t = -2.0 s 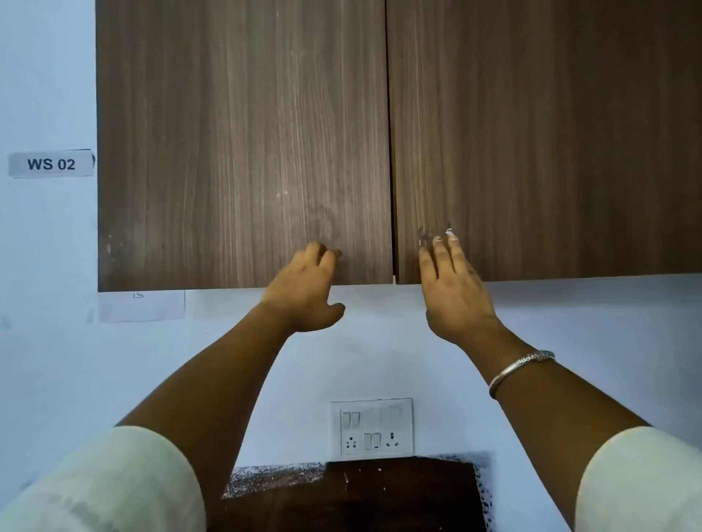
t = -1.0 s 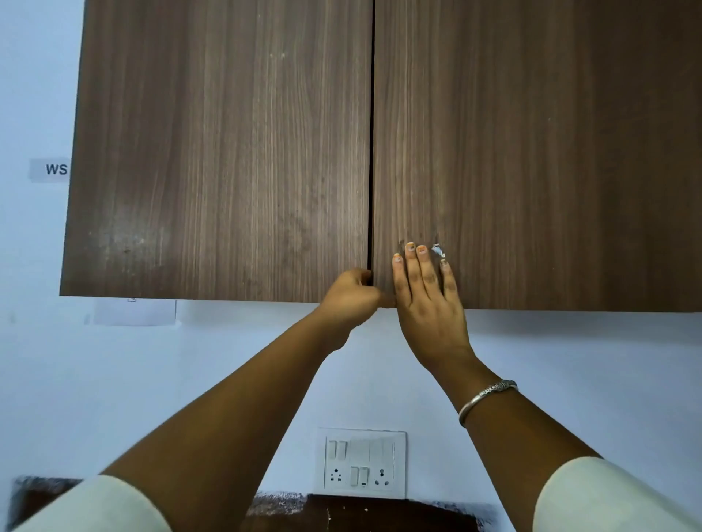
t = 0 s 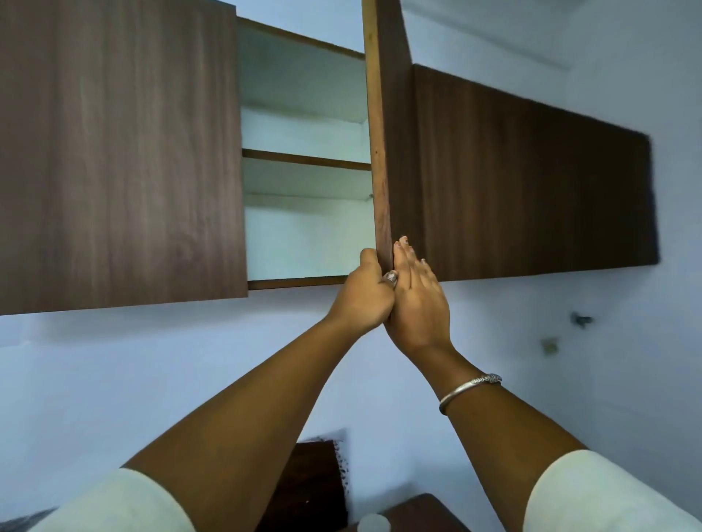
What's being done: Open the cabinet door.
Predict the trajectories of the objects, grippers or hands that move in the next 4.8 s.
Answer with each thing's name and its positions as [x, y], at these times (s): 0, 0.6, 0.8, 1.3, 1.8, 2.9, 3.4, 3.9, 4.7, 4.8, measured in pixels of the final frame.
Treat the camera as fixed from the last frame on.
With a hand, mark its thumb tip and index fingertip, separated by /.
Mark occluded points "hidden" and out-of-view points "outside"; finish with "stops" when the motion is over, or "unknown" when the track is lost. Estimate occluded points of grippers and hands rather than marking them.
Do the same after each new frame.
wooden cabinet door (right-hinged): [395, 132] [490, 130] [511, 132] [539, 152] [451, 170] stops
wooden cabinet door (left-hinged): [118, 154] [118, 154] [118, 154] [118, 154] [118, 154] [118, 154] [96, 191] [105, 175] [69, 118] [54, 112]
left hand: [395, 265]/[389, 257] [595, 279]/[564, 231] [633, 281]/[599, 237] [646, 279]/[619, 237] [559, 284]/[548, 249] [194, 328]/[201, 283] [200, 303]/[210, 268] [207, 310]/[229, 267] [147, 322]/[187, 255] [119, 329]/[161, 253]
right hand: [383, 284]/[399, 243] [538, 291]/[547, 273] [576, 276]/[600, 250] [595, 282]/[659, 226] [521, 299]/[544, 242] [210, 306]/[238, 271] [216, 290]/[251, 260] [232, 281]/[244, 274] [177, 279]/[176, 279] [154, 278]/[151, 278]

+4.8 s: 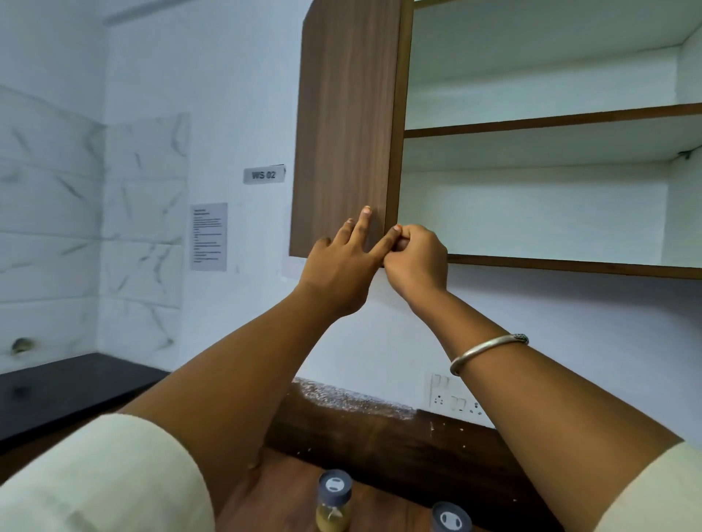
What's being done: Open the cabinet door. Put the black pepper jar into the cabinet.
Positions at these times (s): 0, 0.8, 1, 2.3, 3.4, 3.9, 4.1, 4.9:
wooden cabinet door (left-hinged): [349, 126] [203, 120] [185, 124] [225, 196] stops
left hand: [369, 272]/[398, 220] [154, 246]/[162, 195] [127, 248]/[129, 194] [373, 356]/[381, 298] outside outside outside outside
right hand: [392, 239]/[390, 239] [148, 224]/[193, 203] [123, 231]/[164, 206] [365, 351]/[395, 310] outside outside outside outside

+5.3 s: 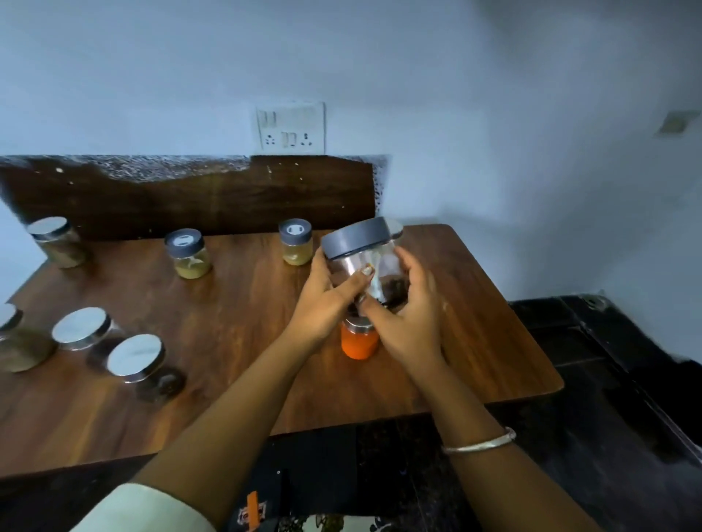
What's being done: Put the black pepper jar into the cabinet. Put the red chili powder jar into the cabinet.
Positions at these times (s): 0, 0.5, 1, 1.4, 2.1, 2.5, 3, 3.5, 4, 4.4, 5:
black pepper jar with grey lid: [365, 267] [189, 209] [160, 189] [186, 186] [181, 164] [124, 98] outside outside outside outside outside
left hand: [368, 271]/[351, 242] [176, 208]/[189, 187] [153, 206]/[137, 166] [205, 231]/[165, 164] [197, 205]/[153, 147] [143, 150]/[94, 67] outside outside outside outside outside
right hand: [358, 295]/[391, 246] [179, 240]/[237, 196] [157, 227]/[211, 168] [207, 241]/[240, 166] [194, 217]/[229, 147] [162, 164]/[185, 88] outside outside outside outside outside

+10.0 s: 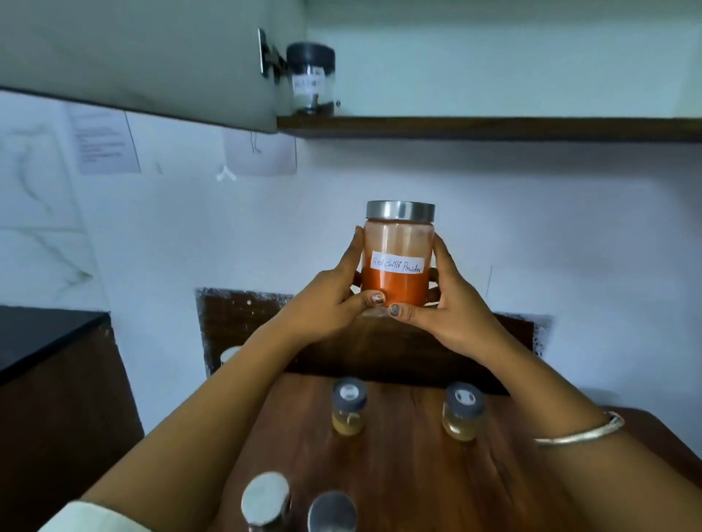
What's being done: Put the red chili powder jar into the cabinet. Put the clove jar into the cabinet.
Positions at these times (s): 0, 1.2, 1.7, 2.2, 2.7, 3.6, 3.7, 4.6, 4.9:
red chili powder jar with steel lid: [398, 256] [370, 81] [359, 84] stops
clove jar with steel lid: [332, 516] [332, 516] [332, 516] [332, 516] [332, 516] [335, 531] [337, 524] [326, 479] [315, 473]
left hand: [390, 289]/[367, 221] [361, 102]/[353, 93] [351, 106]/[345, 96] [366, 170]/[356, 118] [362, 343]/[355, 292] outside/[319, 499] outside/[315, 490] [303, 511]/[284, 456] [325, 526]/[273, 452]
right hand: [382, 305]/[417, 227] [367, 105]/[386, 100] [357, 109]/[374, 114] [354, 177]/[359, 118] [356, 350]/[358, 294] outside/[343, 486] outside/[346, 487] [319, 490]/[330, 472] [329, 477]/[334, 459]

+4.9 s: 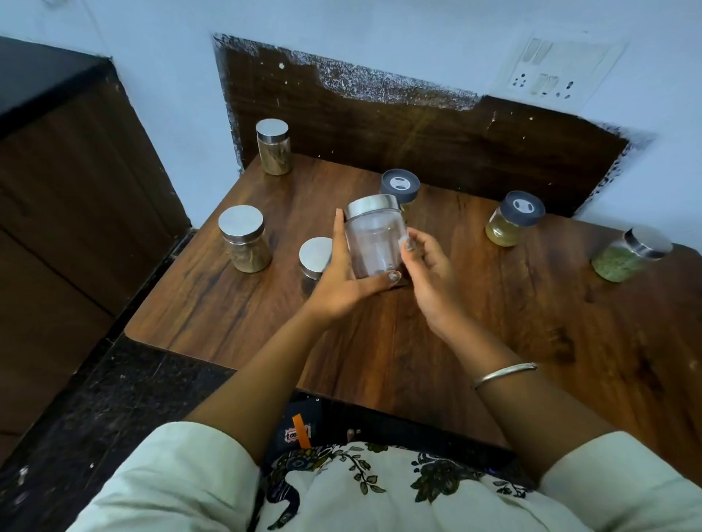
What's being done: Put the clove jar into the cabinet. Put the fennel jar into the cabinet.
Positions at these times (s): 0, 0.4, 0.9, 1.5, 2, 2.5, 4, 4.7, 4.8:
clove jar with steel lid: [377, 239] [389, 241] [392, 233] [464, 141] outside outside outside stops
left hand: [394, 278]/[339, 213] [370, 272]/[354, 223] [389, 272]/[359, 218] [446, 190]/[419, 120] outside outside outside [646, 124]/outside [651, 170]/outside
right hand: [400, 240]/[402, 229] [391, 253]/[397, 226] [400, 271]/[410, 224] [455, 193]/[494, 126] outside unknown

